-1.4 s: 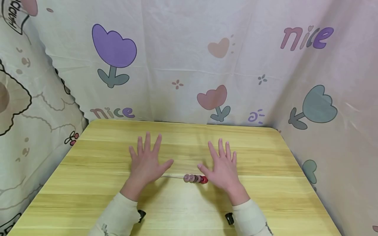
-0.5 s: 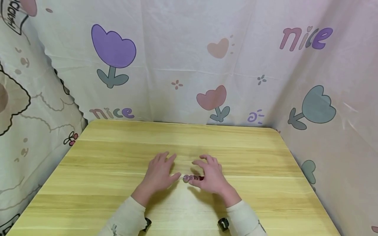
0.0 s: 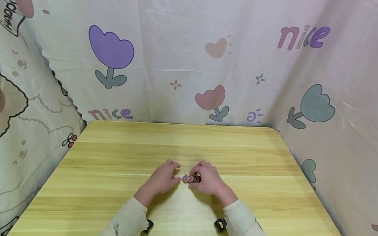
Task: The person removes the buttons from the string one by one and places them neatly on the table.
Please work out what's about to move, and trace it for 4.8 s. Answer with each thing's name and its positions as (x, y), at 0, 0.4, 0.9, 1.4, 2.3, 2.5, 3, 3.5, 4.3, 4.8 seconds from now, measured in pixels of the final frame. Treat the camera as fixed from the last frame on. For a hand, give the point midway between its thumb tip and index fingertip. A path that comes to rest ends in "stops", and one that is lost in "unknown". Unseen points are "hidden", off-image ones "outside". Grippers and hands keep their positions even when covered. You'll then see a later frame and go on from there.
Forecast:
pink round button: (185, 179) (185, 179) (186, 180) (185, 178) (185, 172) (185, 172) (185, 171) (185, 173) (181, 172) (178, 171)
left hand: (177, 175) (177, 180) (176, 183) (175, 179) (177, 175) (177, 174) (179, 175) (183, 176) (179, 176) (176, 175)
right hand: (185, 184) (185, 183) (185, 182) (185, 182) (185, 176) stops

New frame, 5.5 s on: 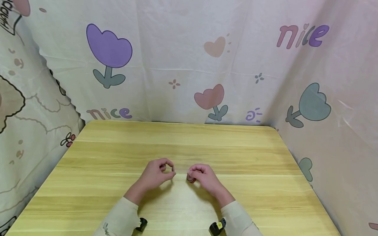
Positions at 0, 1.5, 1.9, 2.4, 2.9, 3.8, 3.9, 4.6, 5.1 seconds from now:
pink round button: (173, 169) (163, 167) (160, 167) (158, 167) (156, 167) (151, 166) (151, 166) (145, 166) (140, 170)
left hand: (170, 173) (160, 171) (158, 171) (154, 171) (152, 170) (147, 169) (147, 169) (141, 169) (136, 174)

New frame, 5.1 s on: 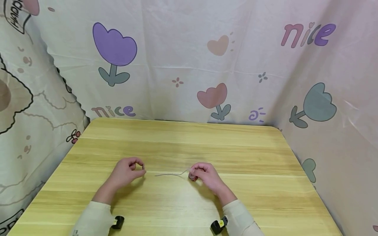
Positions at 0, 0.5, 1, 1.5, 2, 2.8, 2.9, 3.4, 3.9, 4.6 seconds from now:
pink round button: (143, 168) (141, 172) (140, 174) stops
left hand: (139, 171) (137, 175) (138, 177) (138, 178) (138, 178) (153, 163) (155, 162) (165, 163) (174, 167) (182, 172)

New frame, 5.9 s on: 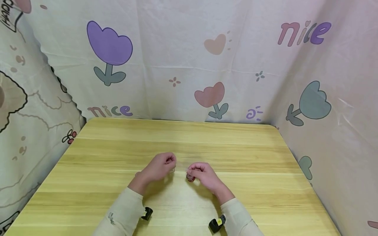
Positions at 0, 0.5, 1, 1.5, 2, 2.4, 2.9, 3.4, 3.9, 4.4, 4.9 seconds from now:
left hand: (170, 165) (165, 162) (161, 159) (163, 159) (167, 161) (167, 161) (166, 160) (165, 160) (167, 162) (172, 169) (174, 167)

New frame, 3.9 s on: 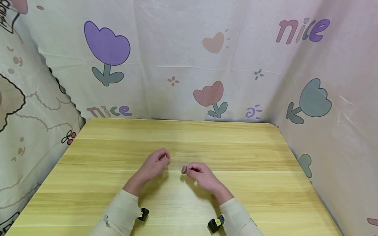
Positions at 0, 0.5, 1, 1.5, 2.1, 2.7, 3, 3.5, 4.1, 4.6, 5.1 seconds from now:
pink round button: (184, 170) (183, 170) (183, 171) (183, 170) (183, 171) (181, 171) (180, 171) (176, 170) (171, 168) (166, 165) (161, 164)
left hand: (166, 162) (171, 168) (173, 167) (177, 170) (179, 173) (178, 176) (177, 175) (173, 174) (168, 171) (163, 169) (158, 168)

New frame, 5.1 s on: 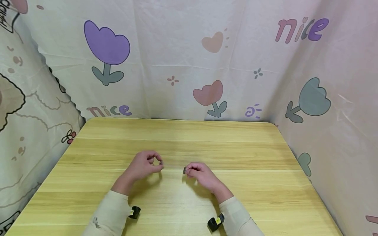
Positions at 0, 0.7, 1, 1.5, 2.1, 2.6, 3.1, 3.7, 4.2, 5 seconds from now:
pink round button: (161, 163) (153, 162) (151, 161) (146, 161) (140, 161) (135, 161) (129, 162) (125, 163) (125, 172) (125, 173)
left hand: (158, 167) (150, 165) (147, 165) (141, 164) (135, 164) (131, 163) (125, 163) (120, 165) (121, 175) (122, 175)

